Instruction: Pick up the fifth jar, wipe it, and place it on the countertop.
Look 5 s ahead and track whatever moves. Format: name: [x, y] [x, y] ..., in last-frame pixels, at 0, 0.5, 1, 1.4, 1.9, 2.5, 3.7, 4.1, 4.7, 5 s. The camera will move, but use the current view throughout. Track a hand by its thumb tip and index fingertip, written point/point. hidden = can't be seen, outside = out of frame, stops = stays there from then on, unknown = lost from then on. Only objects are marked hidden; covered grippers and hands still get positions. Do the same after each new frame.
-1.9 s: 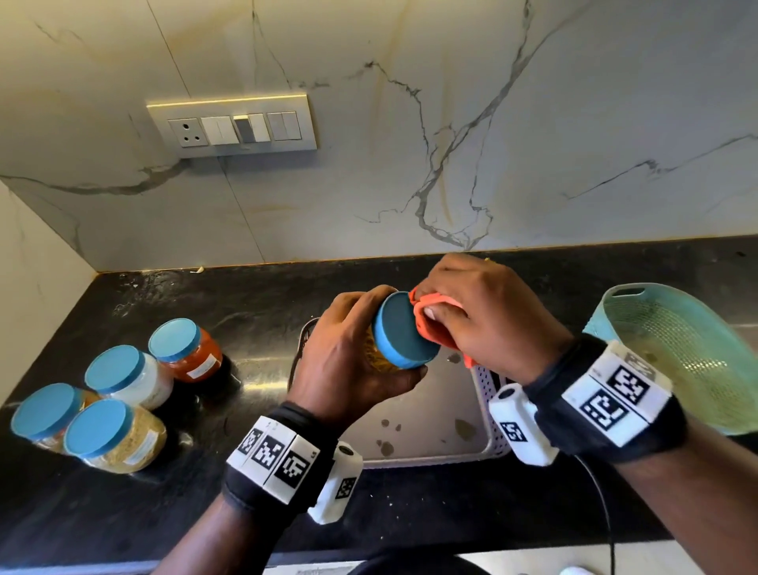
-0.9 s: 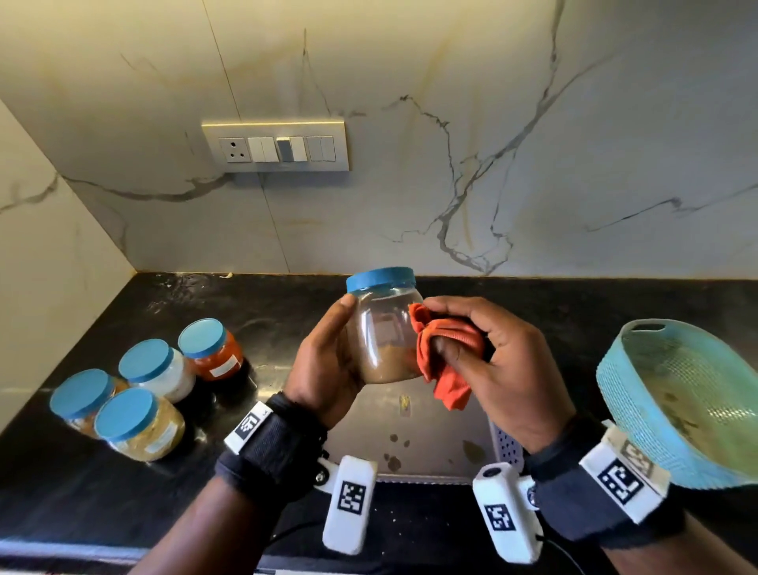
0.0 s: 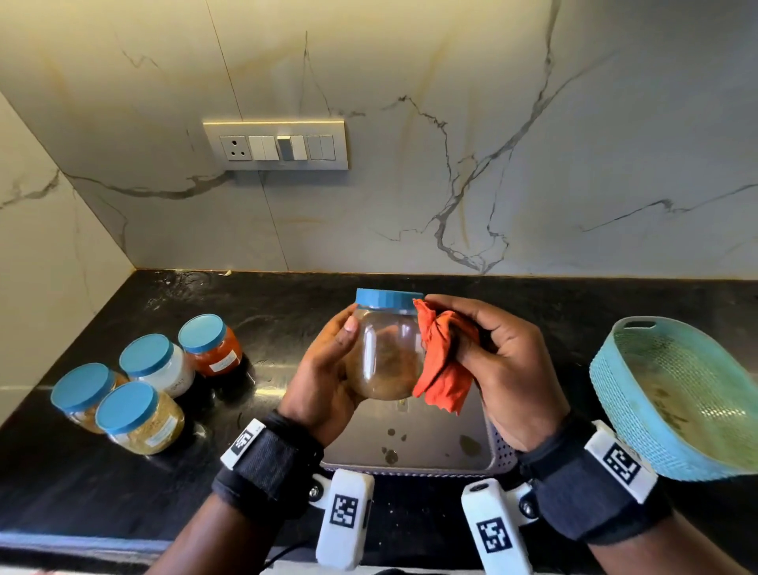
blue-lidded jar of brown spice: [386, 345] [385, 328] [385, 339] [383, 336] [379, 323] [371, 313] [378, 317] [390, 320] [384, 308] [376, 309]
orange cloth: [444, 356] [447, 361] [441, 352] [422, 330] [410, 330] [397, 343] [430, 353] [435, 348] [433, 314] [402, 360]
left hand: [362, 319]/[389, 309] [362, 329]/[399, 314] [380, 314]/[384, 303] [384, 302]/[404, 307] [370, 291]/[394, 299] [355, 281]/[392, 291] [355, 289]/[402, 293] [404, 322]/[393, 295] [389, 304]/[374, 278] [373, 309]/[366, 281]
right hand: [442, 335]/[435, 302] [449, 336]/[436, 309] [433, 327]/[421, 301] [413, 324]/[409, 270] [411, 321]/[396, 300] [402, 338]/[386, 323] [422, 341]/[413, 323] [434, 337]/[422, 324] [428, 298]/[421, 280] [410, 355]/[394, 340]

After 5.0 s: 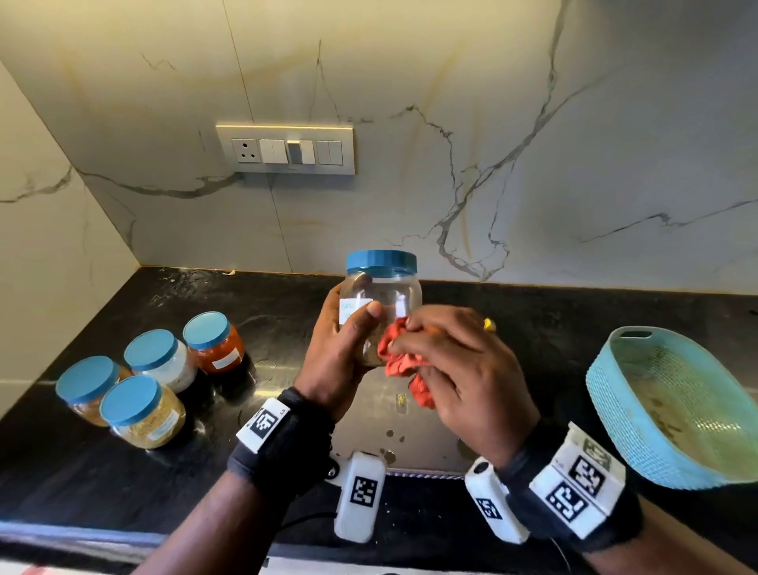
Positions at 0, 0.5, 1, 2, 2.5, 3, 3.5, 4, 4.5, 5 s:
blue-lidded jar of brown spice: [381, 308] [382, 318] [388, 310] [383, 311] [383, 304] [373, 293] [378, 296] [378, 289] [378, 289] [377, 296]
orange cloth: [406, 358] [434, 339] [430, 334] [438, 322] [438, 309] [396, 335] [417, 325] [420, 301] [430, 297] [407, 329]
left hand: [380, 308]/[372, 282] [387, 307]/[383, 285] [413, 326]/[388, 285] [388, 294]/[390, 277] [379, 286]/[399, 269] [364, 274]/[374, 273] [388, 285]/[378, 271] [382, 275]/[375, 265] [376, 274]/[397, 265] [396, 279]/[379, 270]
right hand: [414, 353]/[399, 338] [432, 325]/[424, 303] [433, 316]/[418, 301] [435, 306]/[429, 286] [433, 289]/[427, 270] [400, 333]/[387, 323] [417, 306]/[409, 289] [422, 289]/[411, 271] [432, 281]/[422, 260] [408, 314]/[393, 306]

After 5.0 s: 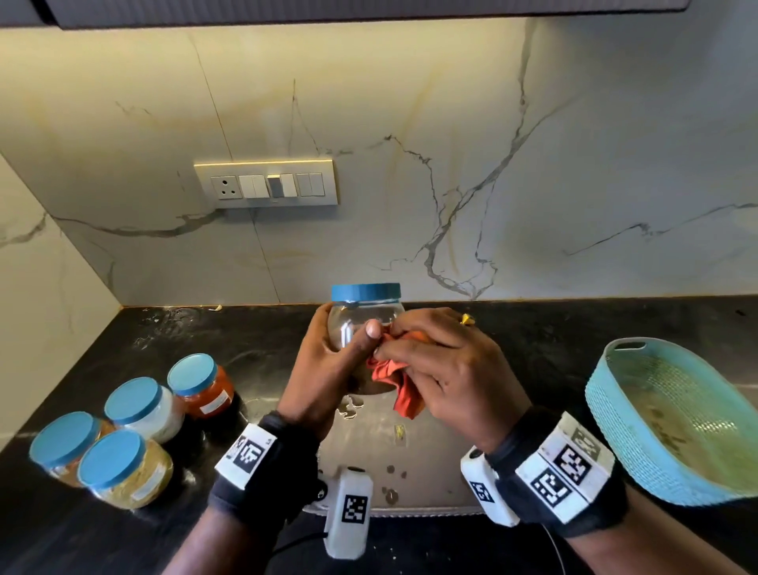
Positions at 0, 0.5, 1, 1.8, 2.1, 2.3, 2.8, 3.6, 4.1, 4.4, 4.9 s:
blue-lidded jar of brown spice: [366, 337] [358, 332] [359, 334] [364, 338] [362, 335] [358, 331] [355, 343] [347, 325] [361, 363] [347, 364] [311, 369]
orange cloth: [399, 371] [386, 399] [400, 376] [415, 342] [405, 353] [393, 357] [399, 339] [376, 377] [392, 361] [373, 394] [341, 402]
left hand: [383, 322]/[366, 307] [360, 313]/[351, 305] [354, 311]/[355, 307] [346, 309]/[379, 303] [339, 305]/[367, 303] [362, 318]/[352, 300] [344, 318]/[356, 308] [307, 299]/[348, 303] [361, 338]/[372, 332] [342, 327]/[351, 327] [302, 326]/[305, 336]
right hand: [399, 355]/[383, 346] [390, 392]/[375, 387] [411, 366]/[392, 355] [416, 331]/[404, 315] [413, 342]/[398, 328] [400, 341]/[384, 328] [399, 322]/[386, 306] [383, 371]/[366, 363] [400, 343]/[379, 337] [380, 386]/[364, 381] [349, 390]/[332, 385]

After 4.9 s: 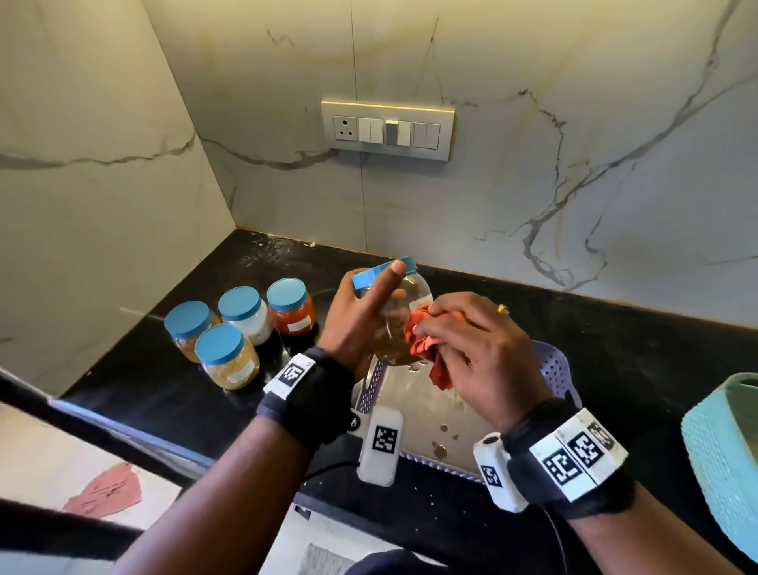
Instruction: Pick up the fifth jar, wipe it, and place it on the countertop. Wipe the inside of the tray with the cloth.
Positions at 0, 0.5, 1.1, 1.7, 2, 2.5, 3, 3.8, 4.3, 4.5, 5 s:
blue-lidded jar of brown spice: [396, 312] [344, 330] [297, 350] [299, 352] [286, 350] stops
orange cloth: [426, 343] [425, 372] [451, 397] [483, 375] [559, 370] [585, 389] [461, 376] [444, 387] [439, 390] [450, 376] [454, 365]
purple perforated tray: [464, 401] [464, 401] [464, 401] [464, 401] [464, 401] [485, 401] [484, 399] [481, 395] stops
left hand: [404, 264]/[399, 277] [347, 304]/[325, 286] [304, 357]/[282, 325] [321, 334]/[303, 305] [369, 350]/[362, 338] [386, 373]/[383, 374] [387, 353]/[388, 362] [400, 360]/[392, 365] [400, 368]/[400, 362] [400, 366]/[399, 365] [401, 365]/[396, 369]
right hand: [436, 333]/[421, 325] [429, 371]/[418, 359] [459, 395]/[439, 382] [495, 378]/[478, 355] [573, 384]/[564, 342] [594, 367]/[586, 357] [468, 356]/[440, 356] [431, 383]/[448, 369] [452, 391]/[446, 380] [459, 375]/[454, 372] [461, 370]/[462, 355]

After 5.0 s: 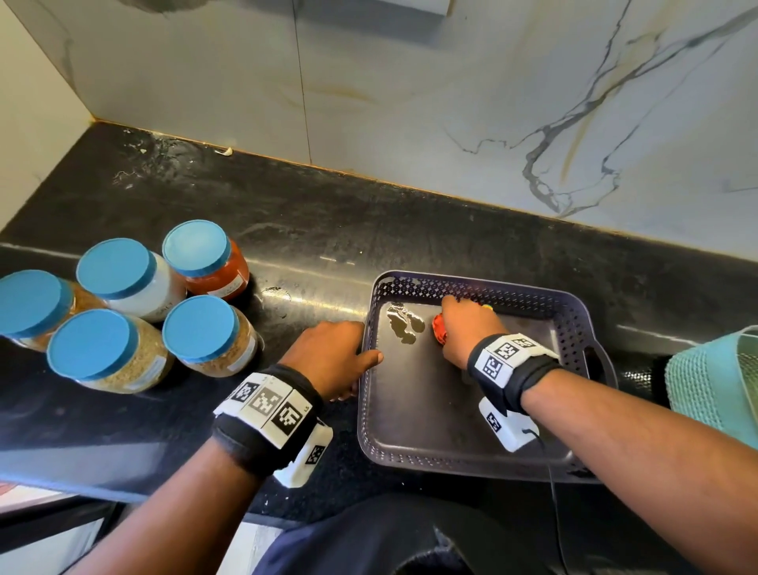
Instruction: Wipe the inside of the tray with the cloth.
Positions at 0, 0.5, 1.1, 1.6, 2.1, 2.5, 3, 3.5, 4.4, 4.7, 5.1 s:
orange cloth: [441, 328] [395, 321] [392, 360] [408, 420] [399, 419] [408, 333] [401, 424] [398, 422] [401, 355] [485, 333] [409, 333]
purple perforated tray: [480, 376] [484, 376] [490, 385] [499, 402] [511, 401] [506, 399] [511, 406] [514, 410] [509, 394] stops
left hand: [381, 347]/[374, 350] [378, 361]/[364, 340] [374, 380]/[365, 360] [376, 384]/[370, 360] [378, 387]/[374, 356] [385, 380]/[376, 357] [380, 384]/[382, 353] [378, 385]/[381, 343] [390, 337]/[389, 324] [388, 342]/[387, 337] [396, 337]/[390, 333]
right hand: [450, 336]/[449, 315] [401, 319]/[399, 306] [401, 352]/[404, 354] [418, 405]/[402, 393] [422, 419]/[400, 420] [419, 328]/[415, 323] [413, 421]/[397, 420] [413, 417]/[397, 417] [404, 343]/[399, 336] [493, 329]/[493, 338] [417, 332]/[421, 335]

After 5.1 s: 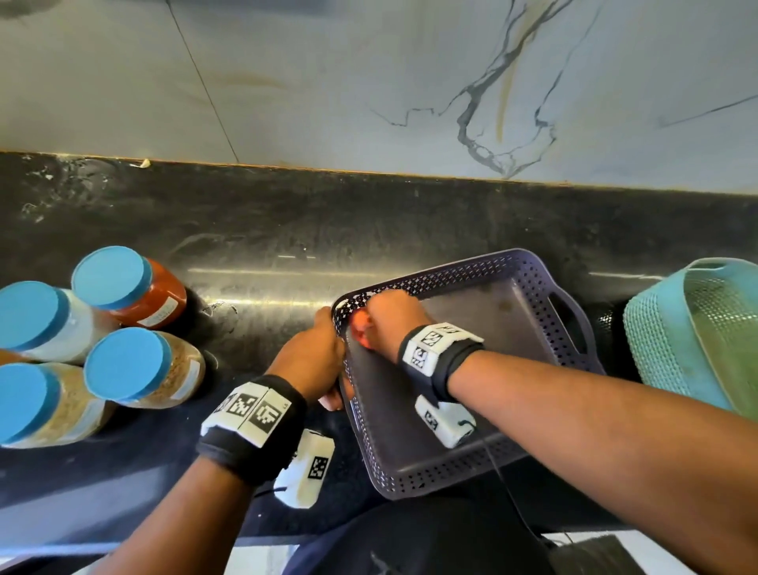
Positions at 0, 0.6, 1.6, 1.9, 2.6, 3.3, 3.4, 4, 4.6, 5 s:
orange cloth: [361, 326] [401, 328] [437, 299] [438, 305] [422, 316] [386, 345] [361, 359] [373, 323] [440, 275] [383, 357]
purple perforated tray: [459, 370] [457, 361] [449, 359] [455, 360] [456, 360] [459, 356] [461, 357] [461, 351] [447, 347] [452, 345]
left hand: [344, 334]/[339, 331] [339, 336]/[338, 325] [343, 339]/[333, 319] [351, 338]/[337, 321] [348, 340]/[335, 322] [348, 338]/[334, 323] [348, 337]/[335, 321] [344, 346]/[326, 309] [335, 349]/[321, 319] [335, 346]/[305, 307]
right hand: [369, 324]/[375, 325] [410, 326]/[416, 325] [441, 302]/[459, 310] [449, 306]/[446, 312] [432, 328]/[430, 331] [405, 366]/[400, 358] [374, 370]/[373, 366] [375, 317]/[379, 327] [446, 278]/[443, 294] [398, 353]/[398, 352]

